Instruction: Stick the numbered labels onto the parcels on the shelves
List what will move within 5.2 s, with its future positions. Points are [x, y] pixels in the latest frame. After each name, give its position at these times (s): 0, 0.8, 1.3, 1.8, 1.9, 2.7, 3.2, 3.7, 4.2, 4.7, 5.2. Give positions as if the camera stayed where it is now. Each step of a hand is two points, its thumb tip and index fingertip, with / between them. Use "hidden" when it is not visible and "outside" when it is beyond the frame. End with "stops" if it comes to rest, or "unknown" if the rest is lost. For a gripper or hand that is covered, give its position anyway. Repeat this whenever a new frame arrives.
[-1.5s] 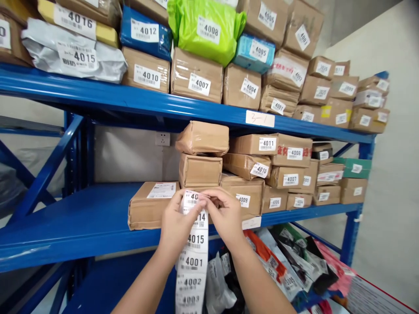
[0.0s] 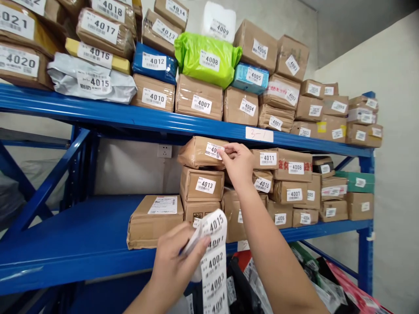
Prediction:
strip of numbered labels: [213, 262] [147, 303] outside outside outside outside outside outside outside outside outside
label 4015: [213, 224] [151, 255] [160, 232] [150, 227] stops
label 4001: [215, 242] [151, 282] outside outside outside outside outside outside outside outside outside
label 4002: [214, 262] [147, 313] outside outside outside outside outside outside hidden hidden hidden
label 4003: [215, 283] outside hidden hidden hidden hidden hidden hidden hidden hidden hidden
left hand: [203, 236]/[196, 256] [152, 270]/[145, 285] unknown
right hand: [220, 150]/[221, 149] [165, 247]/[157, 251] [157, 245]/[157, 230] outside outside outside outside outside outside outside outside

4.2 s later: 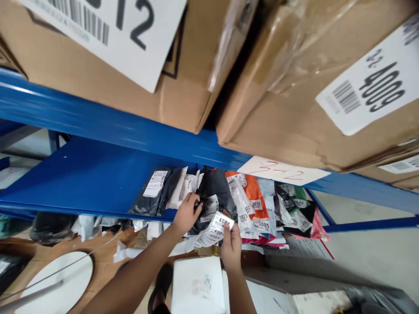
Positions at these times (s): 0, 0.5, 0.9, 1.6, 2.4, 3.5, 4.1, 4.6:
strip of numbered labels: [215, 231] [221, 230] [219, 233] [227, 239] [210, 225] [190, 225] [190, 225] [181, 224]
label 4003: hidden hidden hidden [229, 244] [209, 225] [187, 212] [188, 206] hidden
left hand: [200, 203]/[200, 202] [217, 222]/[217, 214] [220, 222]/[216, 223] [227, 225]/[224, 229] [205, 206]/[207, 215] [190, 213]/[192, 213] [188, 203]/[190, 212] [179, 210]/[181, 210]
right hand: [226, 223]/[224, 213] [228, 225]/[223, 218] [225, 224]/[226, 221] [228, 211]/[226, 212] [209, 207]/[207, 210] [197, 202]/[188, 200] [192, 201]/[189, 203] [182, 197]/[174, 199]

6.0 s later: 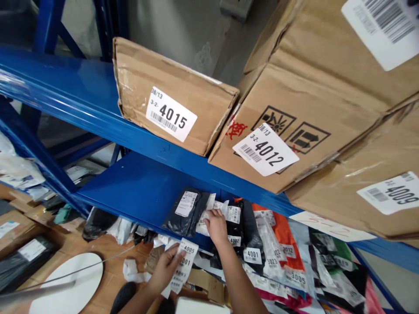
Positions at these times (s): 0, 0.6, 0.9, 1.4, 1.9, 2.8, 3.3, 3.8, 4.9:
strip of numbered labels: [183, 266] [182, 240] [181, 239] [178, 252] [151, 257] outside outside [219, 308] [208, 288]
label 4005: [189, 249] [184, 224] [185, 222] [185, 226] [187, 224] hidden hidden hidden hidden
label 4001: [186, 261] [183, 233] [183, 235] [173, 236] [163, 238] outside outside [223, 299] [216, 272]
label 4003: hidden hidden hidden hidden [154, 252] hidden hidden hidden [212, 278]
left hand: [186, 251]/[187, 257] [184, 224]/[184, 229] [183, 223]/[185, 228] unknown
right hand: [204, 219]/[201, 215] [188, 223]/[187, 221] [190, 220]/[190, 219] [192, 224]/[188, 226] [184, 228]/[183, 223] outside outside [226, 305]/[217, 303] [218, 276]/[216, 275]

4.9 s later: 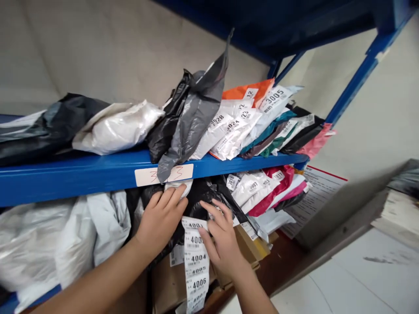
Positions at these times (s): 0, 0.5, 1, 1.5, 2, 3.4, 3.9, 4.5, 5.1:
strip of numbered labels: [196, 263] [202, 257] [204, 256] [203, 257] [201, 256] [206, 277] [186, 305] [184, 282] [173, 284]
label 4001: [195, 225] [198, 213] [201, 211] [201, 211] [201, 211] [199, 225] [200, 197] [199, 198] [198, 200]
label 4003: [195, 240] [199, 228] [201, 229] [201, 229] [200, 229] [204, 249] [196, 246] [178, 235] [167, 240]
label 4004: [197, 259] [202, 245] [204, 244] [203, 243] [202, 242] [208, 268] [195, 262] [183, 251] [170, 258]
label 4005: [198, 271] [203, 261] [205, 259] [203, 258] [202, 257] hidden hidden [184, 269] [172, 278]
left hand: [184, 205]/[184, 203] [170, 208]/[177, 202] [167, 199]/[170, 198] [166, 198]/[165, 200] [167, 199]/[168, 200] [201, 227]/[197, 234] [194, 244]/[197, 256] [176, 236]/[180, 244] [164, 240]/[169, 233]
right hand: [202, 227]/[199, 229] [203, 215]/[197, 210] [206, 214]/[198, 209] [206, 214]/[199, 209] [205, 215]/[199, 209] [204, 216]/[202, 218] [201, 193]/[202, 184] [201, 211]/[191, 215] [206, 204]/[197, 204]

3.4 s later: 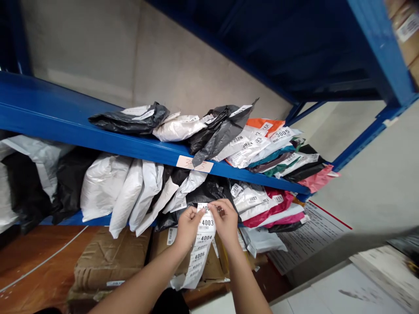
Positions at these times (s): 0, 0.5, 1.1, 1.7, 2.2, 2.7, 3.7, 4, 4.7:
strip of numbered labels: [202, 244] [185, 255] [186, 242] [179, 240] [185, 238] [203, 217] [188, 229] [189, 230] [194, 218]
label 4001: [205, 208] [208, 193] [208, 192] [208, 192] hidden hidden hidden hidden hidden
label 4003: [207, 222] [202, 219] [190, 208] [182, 208] [193, 201] [206, 182] [209, 187] [211, 183] [211, 183]
label 4004: [205, 238] [197, 232] [189, 222] [180, 223] [190, 214] [206, 193] [191, 200] [183, 196] [183, 182]
label 4005: hidden hidden [188, 234] [179, 236] [188, 225] [205, 205] [190, 215] [186, 208] [186, 192]
left hand: [207, 208]/[202, 216] [199, 219]/[199, 229] [188, 209]/[188, 218] [180, 209]/[181, 208] [189, 201]/[189, 210] [202, 182]/[204, 187] [186, 204]/[188, 212] [183, 198]/[184, 193] [181, 179]/[185, 181]
right hand: [210, 204]/[208, 205] [209, 190]/[212, 183] [208, 201]/[200, 201] [213, 197]/[207, 194] [205, 188]/[200, 182] [210, 183]/[211, 184] [206, 183]/[205, 179] [187, 182]/[175, 173] [183, 178]/[181, 176]

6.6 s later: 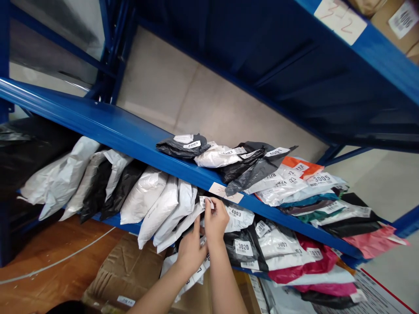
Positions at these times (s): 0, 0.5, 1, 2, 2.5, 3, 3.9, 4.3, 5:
strip of numbered labels: [196, 276] [185, 280] [192, 271] [207, 263] [206, 262] [203, 262] [201, 253] [203, 256] [193, 282]
left hand: [205, 239]/[197, 214] [201, 237]/[197, 214] [201, 241]/[202, 226] [200, 218]/[200, 218] [196, 214]/[198, 215] unknown
right hand: [209, 200]/[207, 200] [208, 197]/[216, 199] [215, 206]/[212, 199] [202, 210]/[198, 213] [200, 213]/[205, 210] [200, 209]/[200, 212] [199, 208]/[201, 213] [199, 208]/[201, 213] [198, 219]/[199, 214]

